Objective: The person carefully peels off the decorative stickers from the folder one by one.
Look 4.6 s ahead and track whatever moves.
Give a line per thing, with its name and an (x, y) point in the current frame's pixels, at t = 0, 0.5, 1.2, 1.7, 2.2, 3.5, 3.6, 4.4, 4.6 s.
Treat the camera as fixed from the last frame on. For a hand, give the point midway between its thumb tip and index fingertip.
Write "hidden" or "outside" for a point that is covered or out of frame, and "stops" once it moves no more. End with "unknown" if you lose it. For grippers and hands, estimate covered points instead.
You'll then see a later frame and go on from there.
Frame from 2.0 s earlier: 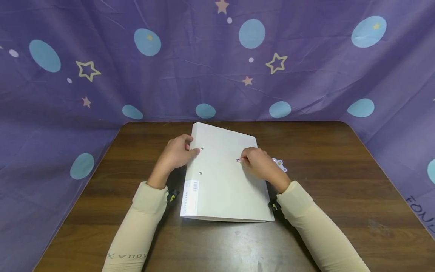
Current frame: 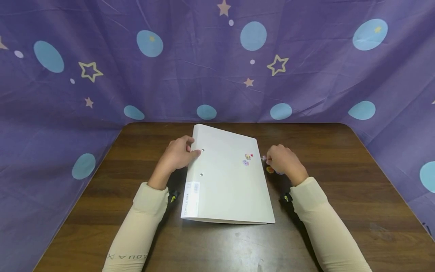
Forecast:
right hand: (264, 163) (250, 161) (242, 167) (243, 168) (242, 167) (241, 166) stops

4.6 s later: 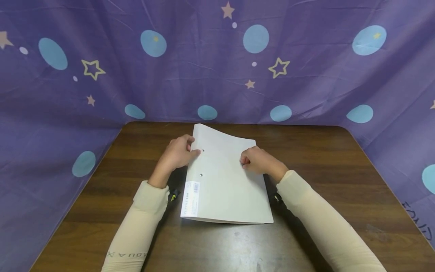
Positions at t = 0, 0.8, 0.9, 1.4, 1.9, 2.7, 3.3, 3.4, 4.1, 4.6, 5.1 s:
small lavender sticker: hidden hidden hidden hidden hidden hidden hidden hidden (253, 166) (267, 165) (268, 164)
right hand: (238, 166) (240, 165) (240, 165) (239, 165) (241, 165) (240, 164) (242, 165) (242, 165) (253, 163) (264, 165) (265, 164)

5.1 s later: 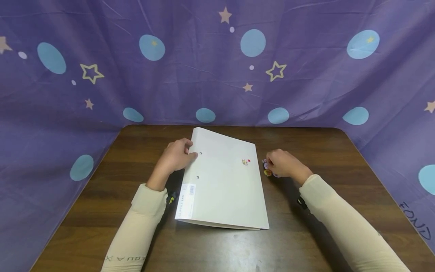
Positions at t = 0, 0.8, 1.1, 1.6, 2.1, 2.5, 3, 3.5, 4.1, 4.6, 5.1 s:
cream and brown cartoon sticker: (245, 162) (245, 162) (245, 162) (245, 162) (245, 162) (244, 162) (244, 161) (243, 164) (252, 165) (263, 167) (265, 166)
right hand: (264, 166) (256, 161) (250, 160) (244, 163) (243, 163) (243, 162) (242, 161) (242, 162) (251, 163) (262, 166) (264, 167)

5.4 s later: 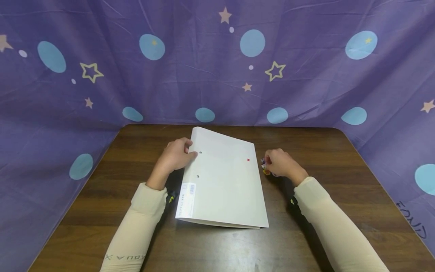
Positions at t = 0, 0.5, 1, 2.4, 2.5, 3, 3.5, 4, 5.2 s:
tiny red sticker: (248, 159) (248, 159) (249, 159) hidden hidden hidden (263, 161) (264, 161) hidden
right hand: (262, 164) (252, 163) (244, 162) (246, 159) (246, 159) (252, 159) (264, 165) (266, 165) (226, 166)

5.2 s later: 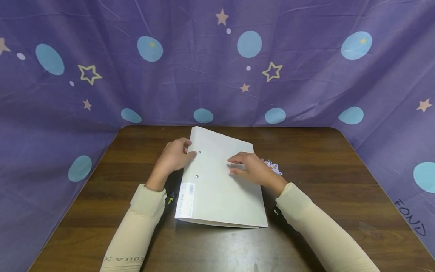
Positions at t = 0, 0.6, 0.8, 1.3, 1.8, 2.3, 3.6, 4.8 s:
white ring binder folder: (221, 179) (221, 178) (223, 178) (226, 175) (226, 170) (223, 164) stops
pink cartoon character sticker: hidden hidden hidden (204, 142) (204, 142) (204, 142) (208, 123) (206, 123)
left hand: (188, 147) (189, 146) (191, 146) (192, 142) (197, 139) (200, 134) stops
right hand: (224, 166) (215, 171) (215, 172) (217, 166) (218, 160) (219, 153) (206, 125) (206, 123)

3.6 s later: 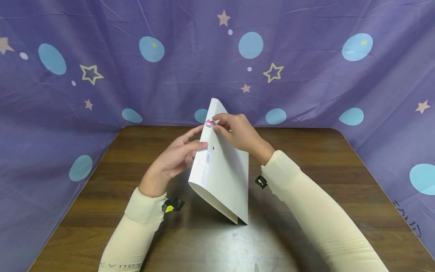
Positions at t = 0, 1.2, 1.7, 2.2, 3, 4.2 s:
pink cartoon character sticker: (210, 123) (208, 123) (213, 124) (216, 128) (244, 135) (264, 160)
right hand: (208, 125) (207, 124) (212, 123) (215, 127) (242, 135) (265, 159)

